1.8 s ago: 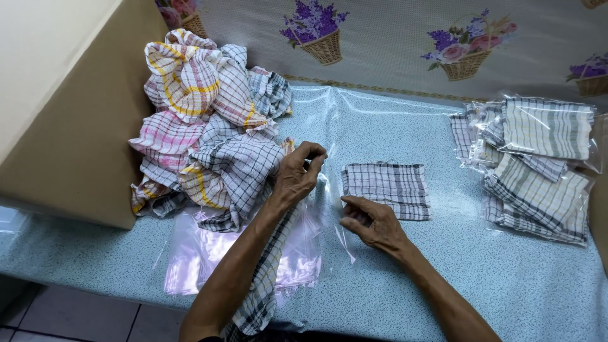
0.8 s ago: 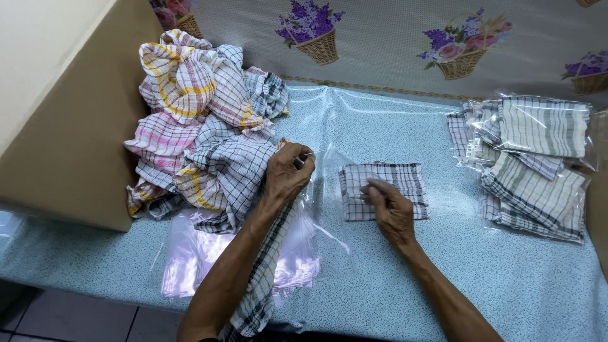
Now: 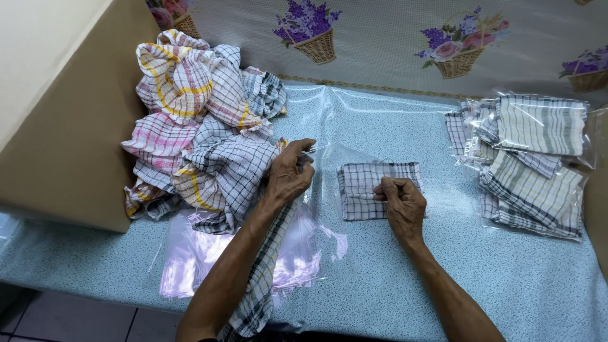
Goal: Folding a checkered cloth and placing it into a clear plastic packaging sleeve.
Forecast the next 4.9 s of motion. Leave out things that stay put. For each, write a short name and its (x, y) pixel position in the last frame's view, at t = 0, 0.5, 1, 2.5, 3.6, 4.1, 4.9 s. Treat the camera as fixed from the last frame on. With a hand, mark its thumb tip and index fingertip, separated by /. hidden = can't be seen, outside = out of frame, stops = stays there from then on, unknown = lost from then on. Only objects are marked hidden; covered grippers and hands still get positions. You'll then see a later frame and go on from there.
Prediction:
clear plastic sleeve: (346, 181) (346, 179) (338, 186) (341, 205) (343, 201) (345, 203) (345, 206)
left hand: (307, 163)/(314, 143) (307, 153)/(310, 157) (304, 163)/(310, 162) (341, 182)/(335, 164) (355, 200)/(356, 177) (352, 199)/(352, 184) (356, 205)/(362, 185)
right hand: (386, 179)/(382, 183) (393, 176)/(387, 181) (370, 200)/(368, 177) (359, 196)/(359, 183) (358, 198)/(357, 184) (367, 190)/(383, 161) (363, 200)/(361, 180)

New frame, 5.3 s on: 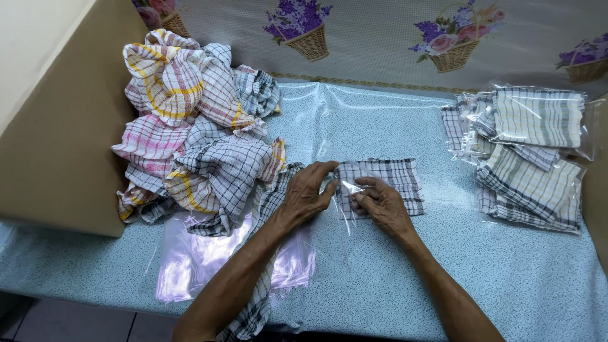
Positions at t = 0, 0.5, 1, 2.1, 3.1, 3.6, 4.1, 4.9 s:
clear plastic sleeve: (346, 199) (349, 195) (352, 190) (354, 190) (350, 167) (340, 167) (346, 176) (356, 195)
left hand: (335, 182)/(337, 166) (349, 195)/(347, 167) (352, 210)/(354, 169) (328, 180)/(334, 168) (340, 172)/(331, 144) (348, 182)/(343, 157) (350, 184)/(353, 180) (352, 187)/(352, 187)
right hand: (357, 197)/(355, 181) (359, 192)/(360, 185) (370, 184)/(369, 179) (377, 183)/(378, 176) (362, 192)/(364, 184) (371, 184)/(371, 182) (379, 180)/(374, 176) (368, 183)/(365, 197)

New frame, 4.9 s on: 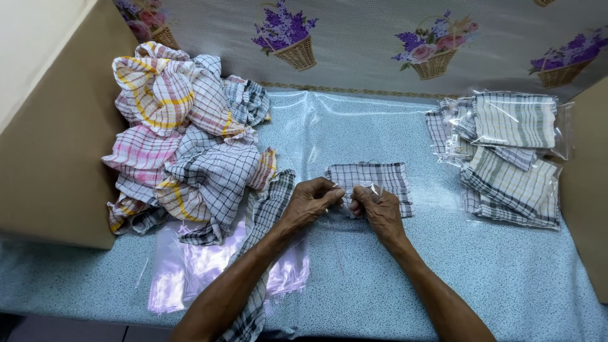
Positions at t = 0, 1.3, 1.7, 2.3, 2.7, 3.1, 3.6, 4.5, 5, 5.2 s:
clear plastic sleeve: (346, 199) (337, 211) (349, 194) (362, 180) (352, 176) (350, 179) (345, 186) (333, 184) stops
left hand: (341, 192)/(341, 191) (338, 201)/(340, 191) (297, 158)/(333, 170) (297, 162)/(309, 148) (311, 170)/(284, 135) (303, 164)/(282, 131) (331, 179)/(338, 167) (340, 199)/(346, 192) (359, 213)/(352, 189) (342, 203)/(348, 185)
right hand: (357, 187)/(354, 201) (351, 210)/(344, 199) (377, 182)/(371, 174) (395, 174)/(392, 163) (400, 178)/(380, 167) (373, 182)/(377, 167) (384, 176)/(380, 172) (350, 194)/(349, 197) stops

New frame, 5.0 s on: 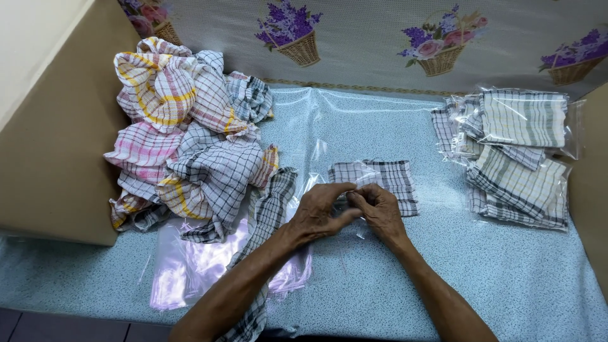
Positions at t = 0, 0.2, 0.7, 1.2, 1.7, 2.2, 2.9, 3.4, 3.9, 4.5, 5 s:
folded grey checkered cloth: (374, 188) (374, 188) (374, 188) (374, 188) (374, 188) (376, 190) (386, 199) (383, 199) (384, 200) (377, 197) (371, 198)
clear plastic sleeve: (337, 188) (337, 186) (298, 177) (299, 165) (305, 163) (307, 161) (318, 158) (313, 156) (320, 160) (315, 154) (314, 156)
left hand: (363, 212)/(356, 188) (346, 202)/(352, 184) (318, 172)/(330, 167) (313, 173)/(321, 163) (320, 174)/(317, 162) (319, 179)/(319, 160) (330, 185)/(331, 168) (328, 186)/(340, 179) (341, 187)/(341, 178) (330, 182)/(333, 171) (329, 183)/(332, 170)
right hand: (353, 195)/(354, 196) (354, 194)/(353, 198) (358, 190)/(359, 186) (359, 187)/(360, 174) (355, 185)/(356, 165) (355, 182)/(355, 164) (368, 190)/(366, 183) (358, 188)/(360, 182) (348, 194)/(352, 191) (341, 205)/(344, 195) (339, 210)/(333, 201)

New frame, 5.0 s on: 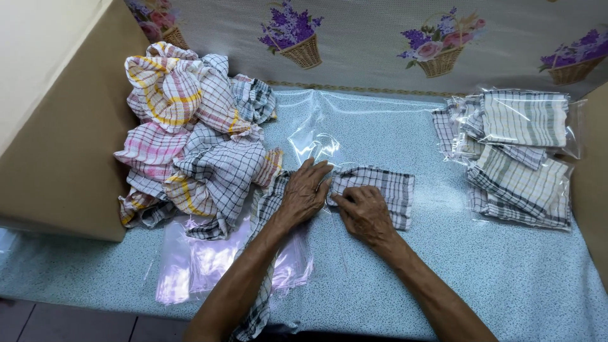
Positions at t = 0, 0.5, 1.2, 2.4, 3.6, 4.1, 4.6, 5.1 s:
folded grey checkered cloth: (371, 196) (372, 196) (368, 196) (368, 195) (362, 194) (364, 194) (359, 192) (358, 190)
left hand: (330, 180)/(333, 168) (338, 189)/(336, 175) (323, 174)/(329, 171) (341, 193)/(339, 182) (337, 185)/(335, 185) (339, 188)/(341, 180) (337, 186)/(338, 184) (336, 182)/(335, 183)

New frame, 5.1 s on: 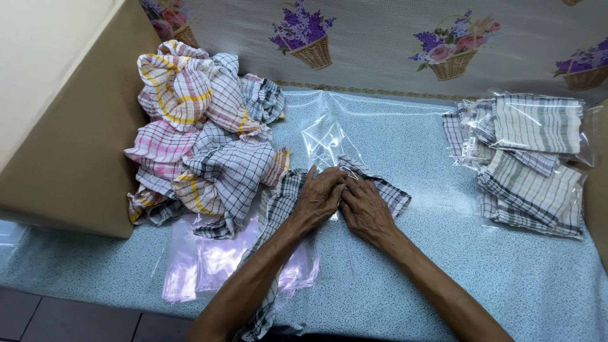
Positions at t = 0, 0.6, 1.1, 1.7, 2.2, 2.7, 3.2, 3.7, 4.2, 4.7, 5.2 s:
left hand: (345, 184)/(344, 185) (354, 191)/(356, 184) (326, 171)/(322, 156) (345, 179)/(342, 162) (362, 203)/(351, 170) (362, 206)/(362, 188) (345, 189)/(354, 182) (347, 189)/(354, 185) (344, 187)/(353, 183) (347, 189)/(355, 184) (349, 191)/(356, 186)
right hand: (340, 201)/(341, 198) (348, 208)/(345, 200) (354, 204)/(341, 187) (343, 211)/(337, 192) (349, 203)/(333, 184) (352, 212)/(342, 192) (355, 211)/(344, 189) (352, 212)/(349, 200) (364, 203)/(354, 192) (347, 199)/(346, 190) (343, 204)/(345, 193)

